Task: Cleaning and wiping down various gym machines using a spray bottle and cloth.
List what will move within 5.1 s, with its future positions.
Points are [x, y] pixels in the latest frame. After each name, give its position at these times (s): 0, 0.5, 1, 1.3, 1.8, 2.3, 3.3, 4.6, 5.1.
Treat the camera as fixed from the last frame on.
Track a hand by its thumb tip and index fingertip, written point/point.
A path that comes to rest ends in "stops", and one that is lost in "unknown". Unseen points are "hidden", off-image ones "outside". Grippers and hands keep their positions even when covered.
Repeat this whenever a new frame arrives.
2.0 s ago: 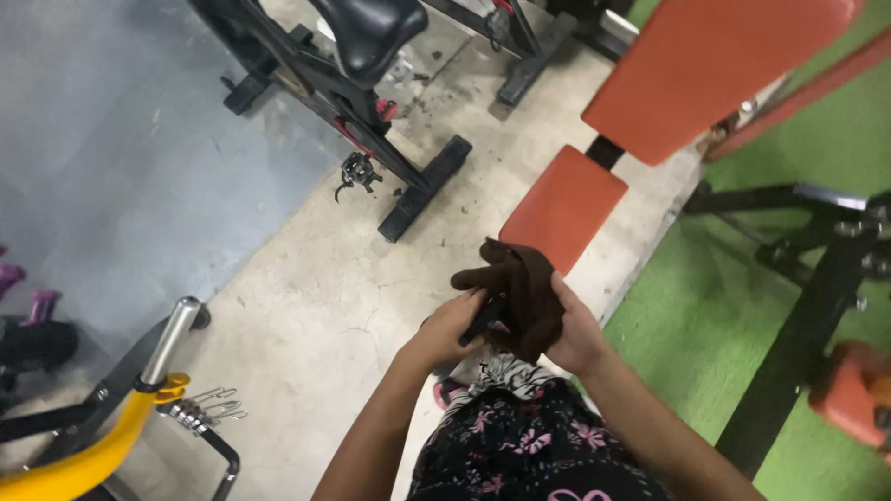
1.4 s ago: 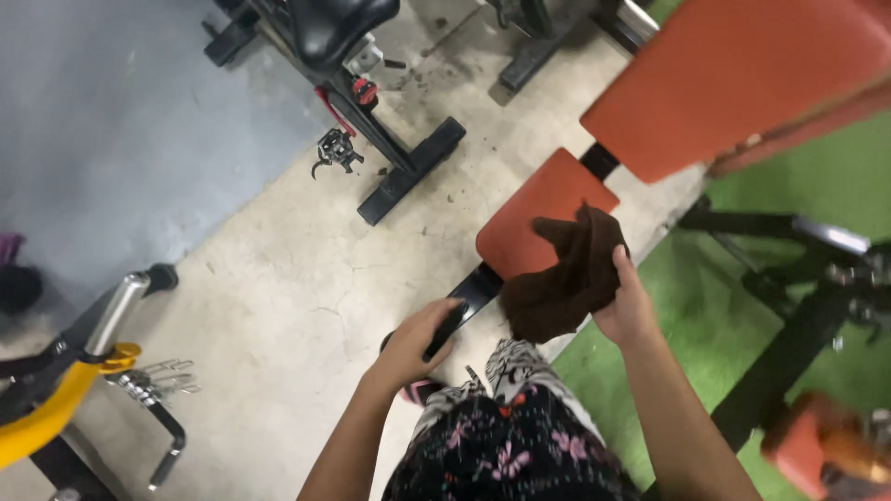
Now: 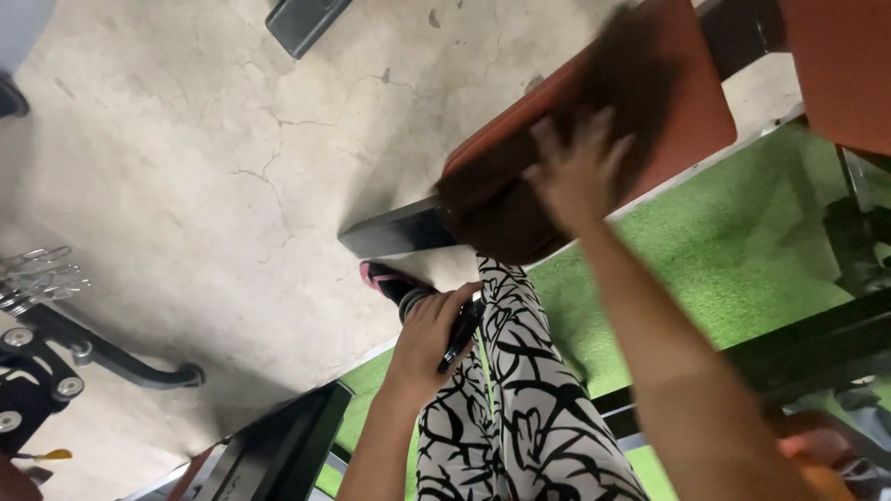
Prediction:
brown cleaning cloth: [557, 160] [554, 149] [569, 122] [554, 182] [459, 178] [416, 207] [355, 224] [337, 353] [370, 451]
black spray bottle: [452, 328] [462, 285] [462, 292] [458, 306] [396, 345] [334, 350] [307, 323] [282, 465] outside
left hand: [472, 341]/[476, 284] [482, 298]/[476, 234] [479, 303]/[479, 243] [476, 316]/[468, 258] [414, 347]/[390, 307] [353, 352]/[322, 319] [325, 326]/[295, 302] [304, 475]/[270, 428] outside
right hand: [524, 171]/[539, 115] [462, 207]/[491, 142] [565, 114]/[581, 57] [492, 217]/[540, 157] [460, 233]/[437, 214] [424, 248]/[395, 231] [374, 257]/[348, 248] [345, 360]/[349, 308] [383, 460]/[398, 393]

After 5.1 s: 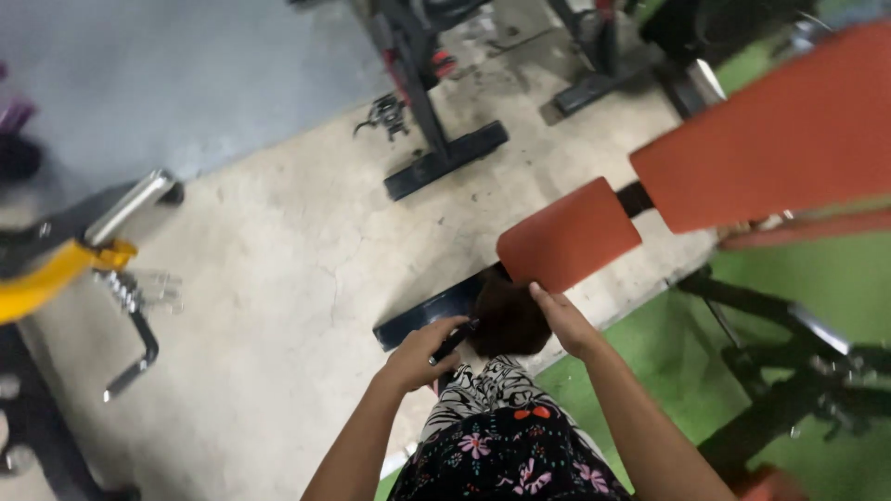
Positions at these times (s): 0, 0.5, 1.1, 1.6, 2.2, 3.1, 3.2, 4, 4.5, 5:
brown cleaning cloth: [508, 317] [558, 294] outside outside outside outside outside outside outside [775, 213]
black spray bottle: [448, 344] [535, 310] [807, 159] [800, 158] [809, 175] [843, 147] [872, 141] outside [886, 132] [847, 135]
left hand: [459, 362]/[465, 318] [540, 323]/[539, 284] [808, 174]/[856, 124] [808, 172]/[820, 135] [814, 187]/[842, 151] [844, 162]/[876, 122] [869, 157]/outside outside [860, 155]/outside [854, 158]/outside
right hand: [535, 286]/[525, 283] [596, 278]/[571, 274] outside [839, 61]/[853, 62] [890, 141]/outside outside outside outside outside [879, 163]/[825, 156]

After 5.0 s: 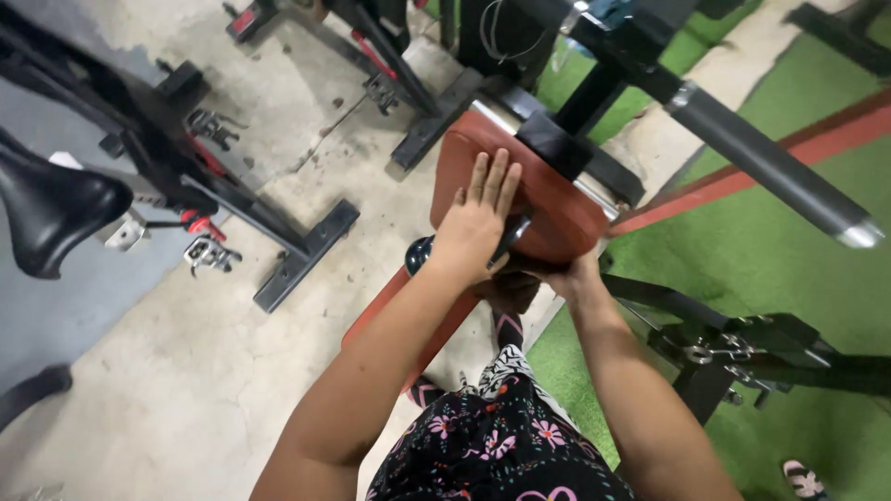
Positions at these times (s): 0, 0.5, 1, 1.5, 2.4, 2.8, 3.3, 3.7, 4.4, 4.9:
brown cleaning cloth: [515, 287] [516, 270] [497, 216] [622, 123] [531, 146] [438, 186] [466, 171] [477, 163] [500, 128] [449, 190]
black spray bottle: [473, 248] [472, 239] [470, 261] [398, 322] [432, 311] [425, 323] [432, 297] [457, 294] [434, 300] [407, 295]
left hand: [503, 258]/[511, 163] [504, 258]/[507, 159] [482, 281]/[472, 203] [411, 310]/[410, 264] [439, 311]/[428, 267] [437, 327]/[418, 290] [447, 305]/[431, 262] [470, 304]/[459, 260] [448, 302]/[426, 265] [421, 294]/[395, 262]
right hand: [577, 217]/[546, 212] [532, 212]/[497, 194] [552, 222]/[535, 202] [706, 136]/[654, 87] [465, 190]/[438, 163] [433, 260]/[414, 231] [455, 222]/[430, 197] [467, 190]/[435, 152] [457, 199]/[460, 188] [435, 208]/[428, 196]

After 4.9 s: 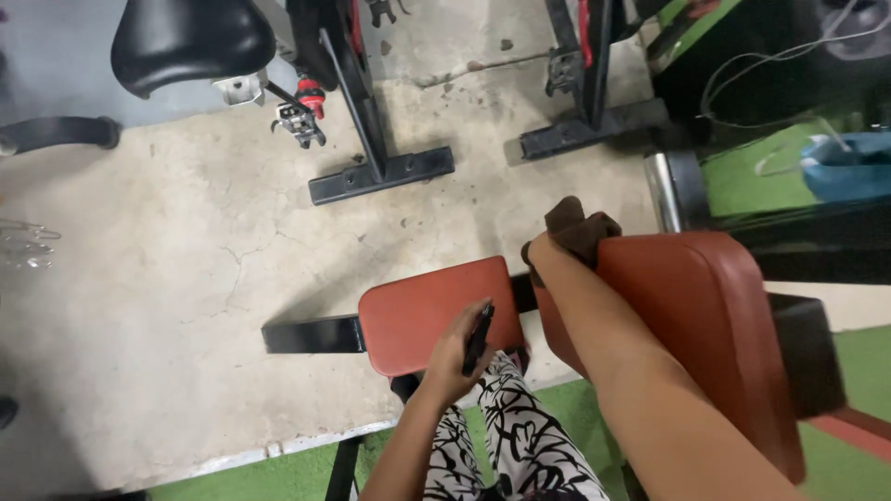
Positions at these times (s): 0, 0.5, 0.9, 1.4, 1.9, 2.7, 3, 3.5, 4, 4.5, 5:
brown cleaning cloth: [575, 232] [549, 275] [607, 354] [780, 409] [728, 320] outside outside outside outside outside outside
black spray bottle: [476, 341] [499, 357] [532, 391] [547, 462] outside outside [871, 499] [805, 431] [860, 465] [863, 479] [745, 422]
left hand: [490, 348]/[487, 299] [511, 371]/[515, 317] [531, 415]/[554, 360] [578, 479]/[615, 422] outside/[759, 451] outside outside outside outside outside [890, 407]/outside
right hand: [548, 241]/[548, 222] [566, 258]/[556, 225] [625, 296]/[616, 243] [666, 347]/[746, 300] [731, 321]/[768, 271] unknown

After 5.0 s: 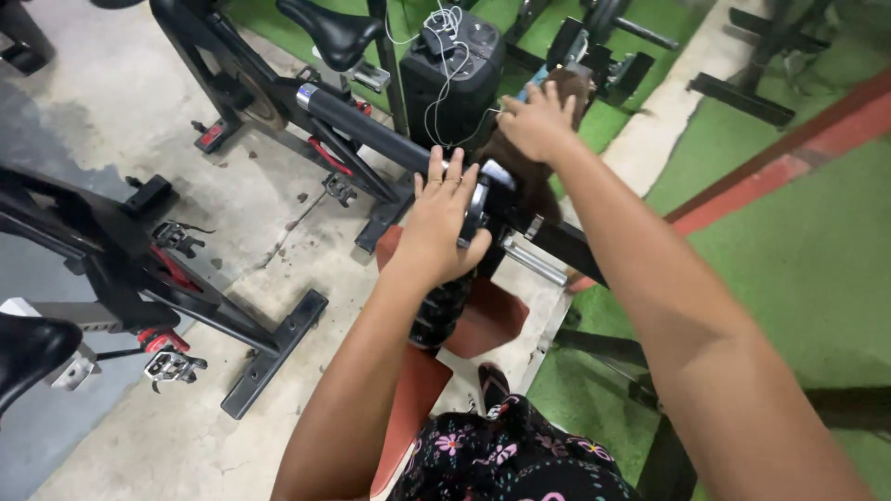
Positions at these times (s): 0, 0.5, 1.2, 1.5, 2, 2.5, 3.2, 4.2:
brown cleaning cloth: [532, 146] [501, 178] [469, 226] [534, 220] [490, 272] [501, 216] [518, 182] [530, 210]
black spray bottle: [445, 292] [418, 346] [412, 368] [419, 379] [431, 380] [440, 369] [446, 361] [459, 385]
black machine press arm with handlebar: [494, 192] [463, 247] [427, 306] [446, 290] [440, 305] [451, 283] stops
left hand: [482, 235]/[473, 166] [457, 286]/[447, 224] [442, 346]/[439, 281] [458, 344]/[460, 285] [461, 350]/[453, 306] [461, 351]/[459, 310] [463, 351]/[462, 312] [473, 349]/[474, 321]
right hand: [502, 120]/[505, 100] [486, 156]/[487, 150] [495, 215]/[481, 209] [624, 198]/[588, 179] [458, 251]/[443, 241] [455, 212]/[466, 187] [471, 206]/[475, 184] [457, 245]/[461, 225]

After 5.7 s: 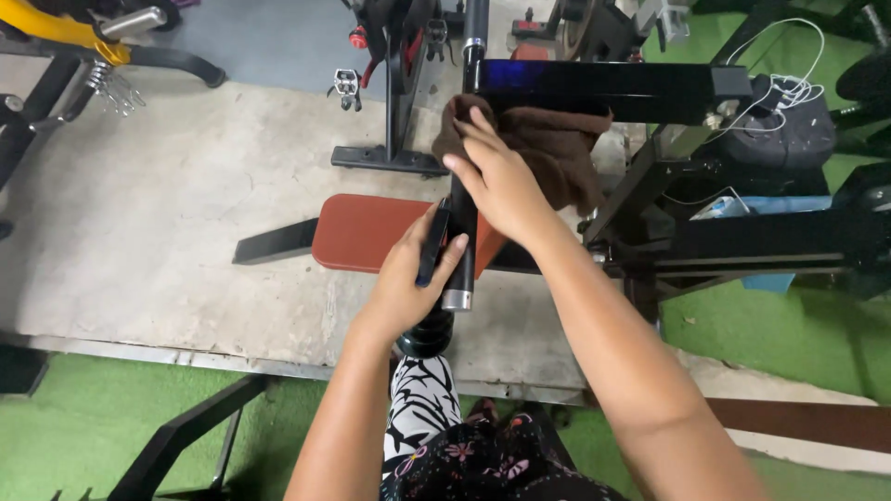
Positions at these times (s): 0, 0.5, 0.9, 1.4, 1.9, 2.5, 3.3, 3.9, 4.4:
brown cleaning cloth: [529, 150] [489, 292] [522, 290] [555, 310] [666, 217] [652, 226] [659, 221] [649, 240] [650, 254]
black spray bottle: [427, 306] [426, 300] [447, 331] [498, 333] [586, 287] [609, 254] [631, 245] [616, 284] [617, 284]
left hand: [463, 241]/[443, 201] [450, 249]/[453, 235] [501, 309]/[498, 274] [536, 330]/[539, 306] [601, 286]/[624, 254] [622, 251]/[638, 224] [639, 251]/[649, 221] [624, 286]/[635, 264] [624, 289]/[637, 265]
right hand: [448, 165]/[451, 150] [509, 239]/[502, 217] [566, 273]/[531, 256] [553, 320]/[559, 300] [714, 214]/[721, 178] [666, 225]/[663, 215] [673, 223]/[658, 223] [638, 215]/[630, 206] [662, 217]/[653, 226]

